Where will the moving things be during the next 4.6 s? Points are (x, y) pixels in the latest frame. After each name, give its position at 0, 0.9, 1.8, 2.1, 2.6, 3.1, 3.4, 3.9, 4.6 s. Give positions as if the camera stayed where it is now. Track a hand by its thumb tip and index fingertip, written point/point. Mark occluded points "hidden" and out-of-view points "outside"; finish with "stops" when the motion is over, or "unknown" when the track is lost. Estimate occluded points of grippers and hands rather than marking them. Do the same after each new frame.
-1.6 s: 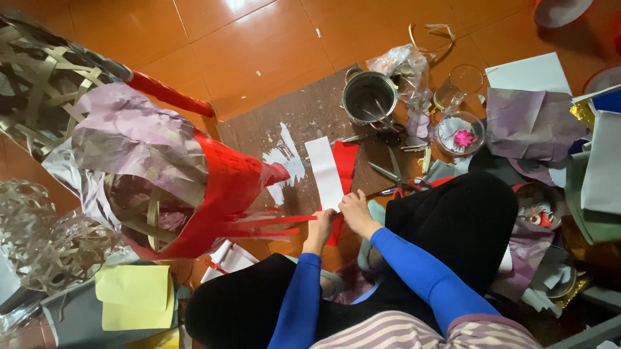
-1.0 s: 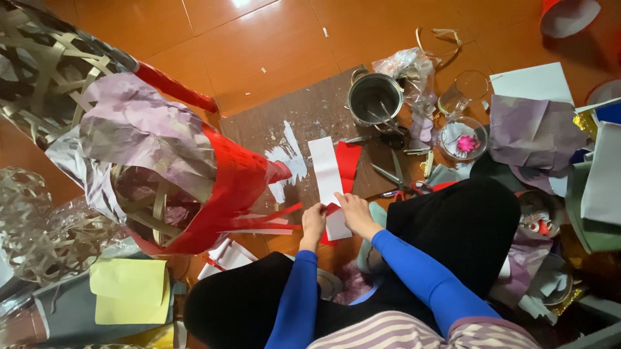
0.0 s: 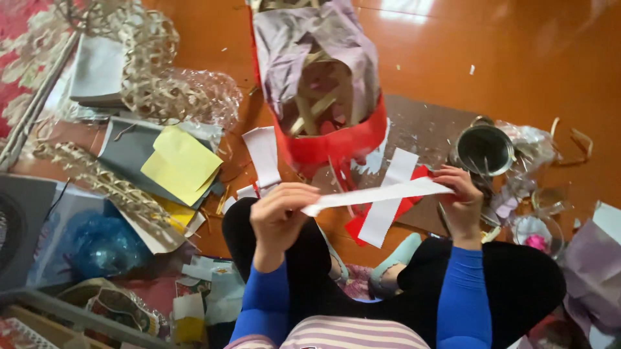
red paper strip with white back: (378, 194) (281, 126) (292, 128) (291, 129) (292, 136) (286, 131) (286, 133) (288, 133) (304, 146)
left hand: (315, 202)/(316, 202) (171, 167)/(192, 178) (195, 144)/(212, 155) (219, 122)/(232, 137) (226, 123)/(236, 130) (219, 138)/(217, 118) (230, 138)/(227, 115) (228, 143)/(239, 124) (365, 230)/(355, 231)
right hand: (435, 192)/(431, 181) (387, 93)/(386, 110) (364, 83)/(355, 100) (351, 85)/(340, 95) (342, 88)/(341, 98) (350, 91)/(345, 59) (339, 98)/(327, 68) (340, 93)/(325, 71) (390, 198)/(395, 202)

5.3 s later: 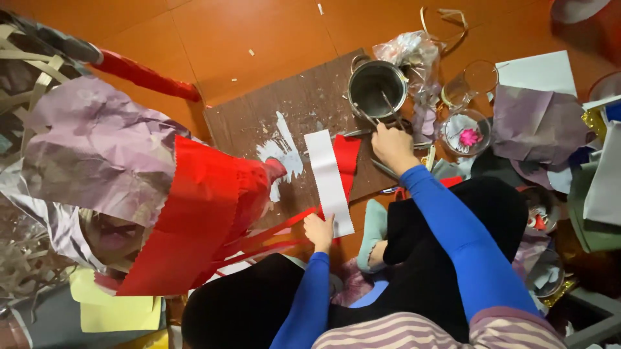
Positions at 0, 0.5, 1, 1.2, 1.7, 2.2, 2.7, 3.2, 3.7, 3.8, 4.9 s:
red paper strip with white back: (329, 183) (325, 181) (332, 179) (333, 179) (330, 180) (328, 180) (322, 184) (321, 180) (319, 174) (321, 168) (321, 178)
thin glue brush stick: (369, 118) (373, 124) (341, 162) (334, 151) (334, 153) (345, 156) (336, 206) (365, 115) (360, 129) (348, 173) (347, 177)
left hand: (335, 211)/(313, 215) (324, 213)/(310, 211) (337, 209)/(320, 208) (332, 211)/(322, 211) (326, 208)/(323, 207) (319, 204)/(315, 205) (345, 229)/(337, 217) (325, 206)/(322, 206) (322, 207)/(318, 207) (318, 199)/(317, 198) (320, 202)/(321, 195)
right hand: (378, 134)/(383, 132) (386, 137)/(380, 137) (358, 176)/(350, 168) (355, 170)/(346, 161) (354, 178)/(347, 163) (357, 177)/(354, 170) (358, 213)/(350, 203) (375, 132)/(373, 129) (373, 149)/(365, 145) (367, 182)/(358, 171) (363, 199)/(357, 188)

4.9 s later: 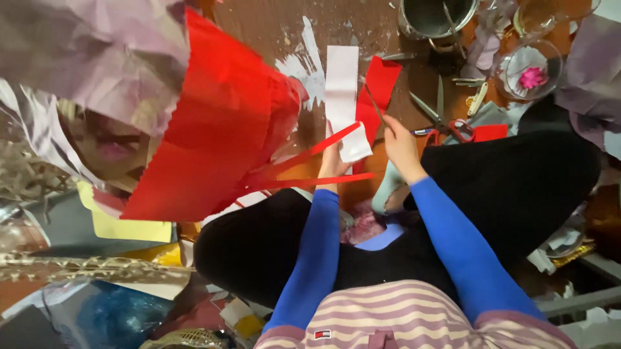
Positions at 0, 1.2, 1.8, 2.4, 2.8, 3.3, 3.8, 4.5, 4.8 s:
red paper strip with white back: (343, 104) (348, 113) (350, 124) (315, 182) (276, 238) outside outside (20, 216) (40, 197)
thin glue brush stick: (374, 102) (427, 15) (410, 39) stops
left hand: (338, 129)/(341, 122) (356, 156)/(346, 137) (334, 125)/(340, 130) (344, 175)/(336, 176) (246, 275)/(230, 282) (53, 266)/(66, 259) outside/(49, 247) (32, 222)/(80, 217) (49, 199)/(97, 198)
right hand: (387, 129)/(382, 116) (434, 48)/(444, 29) (365, 139)/(359, 142) (354, 167)/(338, 145) (371, 137)/(347, 129) outside outside/(175, 31) (153, 7)/(176, 43) (153, 15)/(182, 49)

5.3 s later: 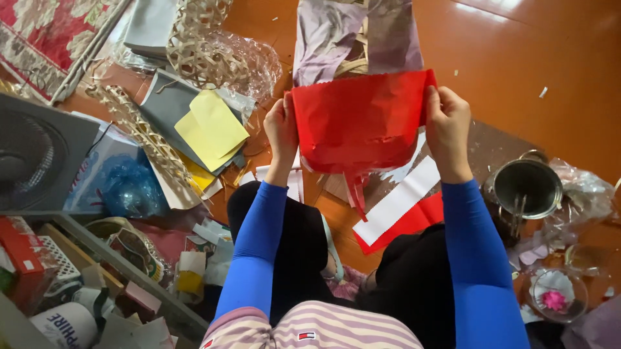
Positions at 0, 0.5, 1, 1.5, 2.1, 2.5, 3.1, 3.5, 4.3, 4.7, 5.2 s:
red paper strip with white back: (361, 109) (357, 112) (359, 108) (340, 112) stops
red paper strip with white back: (398, 201) (398, 201) (398, 201) (398, 201) (398, 201) (408, 222) (416, 216) (420, 211) (426, 205) (430, 198) (422, 201)
thin glue brush stick: (516, 213) (516, 213) (516, 213) (521, 221) (526, 231) (533, 231) (507, 222) (519, 207) (425, 227) (447, 264) (464, 246)
left hand: (289, 93)/(295, 116) (299, 97)/(300, 91) (308, 134)/(295, 114) (283, 152)/(290, 143) (366, 244)/(361, 226) (378, 242)/(366, 224) (387, 228)/(381, 223) (384, 224)/(384, 215) (396, 234)/(388, 231) (402, 227)/(405, 219) (394, 223)/(395, 229)
right hand: (433, 84)/(423, 109) (422, 96)/(423, 92) (432, 107)/(424, 73) (471, 133)/(472, 134) (510, 241)/(514, 236) (509, 250)/(513, 235) (486, 244)/(485, 236) (491, 233)/(490, 227) (408, 268)/(410, 249) (417, 296)/(418, 282) (430, 275)/(429, 264)

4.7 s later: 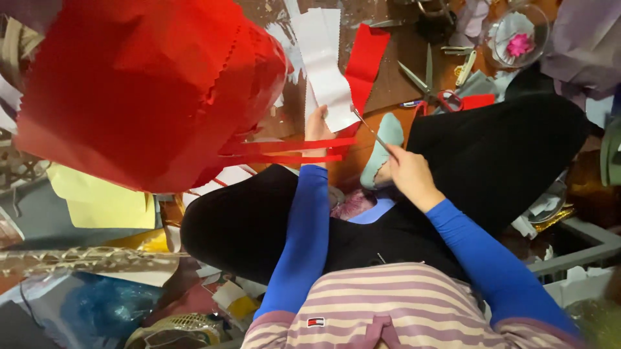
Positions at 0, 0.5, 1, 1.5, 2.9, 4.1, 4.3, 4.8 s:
red paper strip with white back: (324, 71) (324, 78) (333, 93) (334, 95) (335, 98) (340, 109) (343, 126) (283, 190)
thin glue brush stick: (372, 131) (365, 107) (331, 48) (336, 47) (445, 57) (445, 57) hidden hidden
left hand: (333, 114)/(330, 104) (327, 115)/(334, 118) (332, 125)/(338, 130) (331, 127)/(338, 132) (332, 114)/(342, 116) (324, 146)/(329, 143) (344, 167)/(338, 150) (246, 254)/(246, 265)
right hand: (388, 163)/(380, 150) (382, 138)/(375, 128) (344, 78)/(336, 63) (351, 81)/(344, 65) (415, 155)/(400, 149) (352, 141)/(352, 142) (353, 154)/(349, 157) (337, 152)/(329, 145)

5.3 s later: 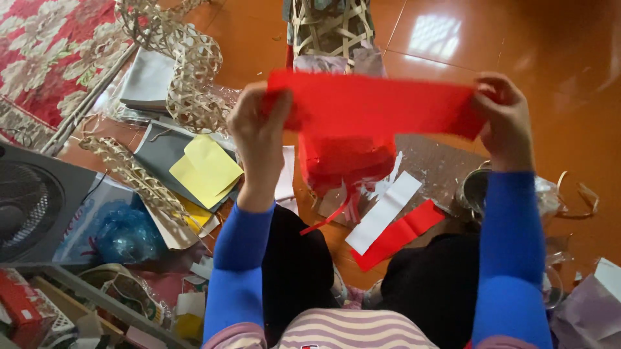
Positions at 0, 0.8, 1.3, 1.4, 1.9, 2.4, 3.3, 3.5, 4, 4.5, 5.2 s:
red paper strip with white back: (374, 105) (303, 94) (311, 95) (312, 96) (317, 98) (317, 93) (320, 91) (320, 81) (328, 76) (375, 71) (375, 71)
thin glue brush stick: hidden hidden hidden hidden hidden hidden hidden hidden hidden (488, 189) (473, 208)
left hand: (287, 100)/(283, 92) (229, 110)/(235, 115) (231, 103)/(244, 116) (239, 105)/(251, 121) (271, 104)/(277, 119) (271, 99)/(280, 112) (268, 111)/(270, 101) (275, 109)/(281, 100) (275, 110)/(286, 105) (354, 253)/(346, 257) (367, 239)/(357, 236)
right hand: (475, 98)/(477, 82) (380, 61)/(379, 80) (383, 59)/(383, 78) (378, 62)/(380, 81) (365, 78)/(365, 92) (369, 71)/(364, 84) (373, 90)/(377, 76) (365, 89)/(359, 74) (368, 100)/(367, 83) (471, 202)/(479, 205) (464, 231)/(466, 226)

